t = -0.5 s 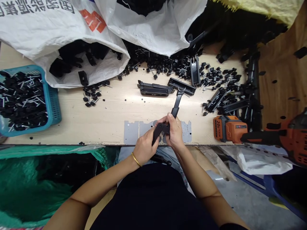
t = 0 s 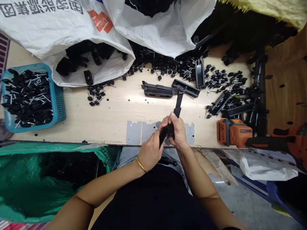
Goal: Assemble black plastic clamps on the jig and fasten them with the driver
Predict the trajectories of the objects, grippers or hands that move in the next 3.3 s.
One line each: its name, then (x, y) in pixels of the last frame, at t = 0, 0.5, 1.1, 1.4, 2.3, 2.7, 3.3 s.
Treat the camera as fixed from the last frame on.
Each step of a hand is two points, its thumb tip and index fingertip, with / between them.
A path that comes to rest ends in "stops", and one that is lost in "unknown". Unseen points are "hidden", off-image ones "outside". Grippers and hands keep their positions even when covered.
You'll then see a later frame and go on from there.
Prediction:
black hinged clamp body with lever: (163, 135) (163, 120) (164, 120) (164, 121) (155, 118) (153, 117) (153, 116)
black forked clamp arm: (177, 110) (183, 121) (182, 121) (185, 125) (183, 123) (180, 125) (179, 121)
metal pin with black head: hidden hidden hidden hidden (129, 104) (140, 111) hidden
metal pin with black head: hidden hidden hidden (208, 83) (176, 117) (169, 121) hidden
left hand: (161, 140)/(163, 129) (156, 119)/(162, 116) (161, 121)/(164, 117) (163, 119)/(168, 113) (128, 106)/(129, 102) (139, 112)/(142, 111) (144, 118)/(145, 110)
right hand: (172, 111)/(169, 123) (183, 125)/(186, 130) (173, 119)/(174, 112) (206, 87)/(208, 80) (176, 118)/(173, 116) (170, 120)/(169, 120) (170, 129)/(170, 116)

